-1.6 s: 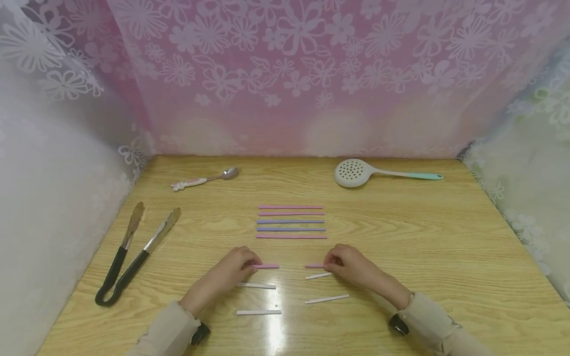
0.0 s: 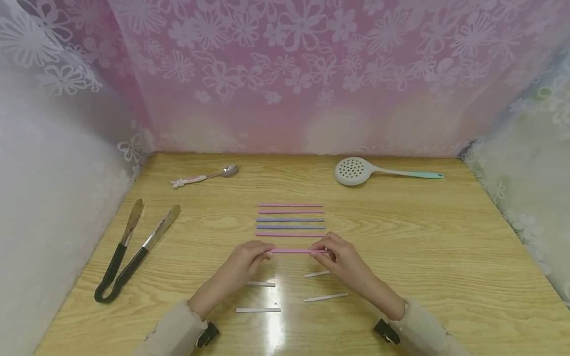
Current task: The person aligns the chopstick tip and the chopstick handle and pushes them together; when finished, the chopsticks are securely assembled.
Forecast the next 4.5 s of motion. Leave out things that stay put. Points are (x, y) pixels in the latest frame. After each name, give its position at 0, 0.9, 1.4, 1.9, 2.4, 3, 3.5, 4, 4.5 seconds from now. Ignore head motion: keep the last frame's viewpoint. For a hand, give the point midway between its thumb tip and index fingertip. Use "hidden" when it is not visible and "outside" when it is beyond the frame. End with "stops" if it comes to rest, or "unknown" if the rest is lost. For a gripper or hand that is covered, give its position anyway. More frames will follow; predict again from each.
white chopstick handle: (256, 284) (256, 284) (256, 284) (256, 284) (256, 284) (256, 284) (255, 284) (257, 279) (271, 266)
white chopstick tip: (322, 273) (322, 273) (322, 273) (322, 273) (322, 273) (322, 273) (325, 273) (324, 272) (314, 263)
left hand: (280, 251) (273, 244) (270, 244) (269, 244) (266, 243) (264, 269) (267, 283) (269, 279) (280, 266)
right hand: (317, 254) (324, 248) (321, 244) (322, 244) (324, 241) (328, 266) (332, 272) (331, 271) (324, 265)

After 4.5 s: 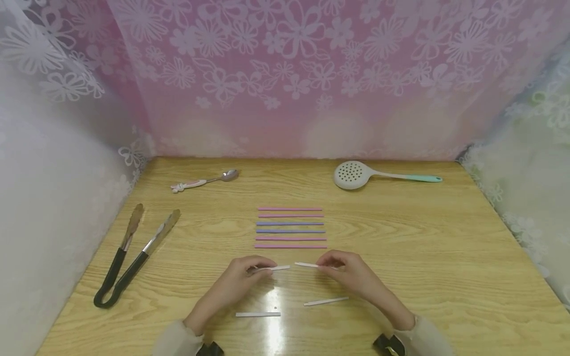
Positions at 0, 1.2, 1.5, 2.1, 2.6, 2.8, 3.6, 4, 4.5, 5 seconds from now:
white chopstick handle: (271, 269) (274, 267) (276, 268) (277, 271) (272, 262) (272, 259) stops
white chopstick tip: (313, 266) (313, 265) (313, 266) (312, 269) (313, 263) (312, 259) stops
left hand: (280, 269) (286, 268) (285, 269) (285, 272) (278, 263) (271, 260) (269, 257) stops
right hand: (324, 268) (317, 267) (316, 269) (315, 272) (322, 265) (324, 261) (319, 256) stops

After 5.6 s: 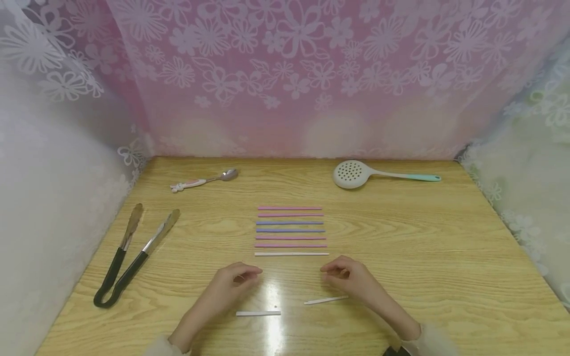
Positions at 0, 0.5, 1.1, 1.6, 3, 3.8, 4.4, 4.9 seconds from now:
white chopstick handle: (258, 313) (262, 313) (260, 313) (270, 285) (276, 283) (275, 272) (273, 264) (274, 264)
white chopstick tip: (326, 300) (325, 300) (324, 300) (313, 283) (313, 284) (314, 271) (312, 263) (312, 264)
left hand: (266, 277) (272, 306) (273, 313) (279, 285) (287, 285) (281, 273) (274, 265) (274, 264)
right hand: (328, 274) (327, 298) (329, 300) (320, 284) (316, 286) (321, 274) (320, 265) (320, 264)

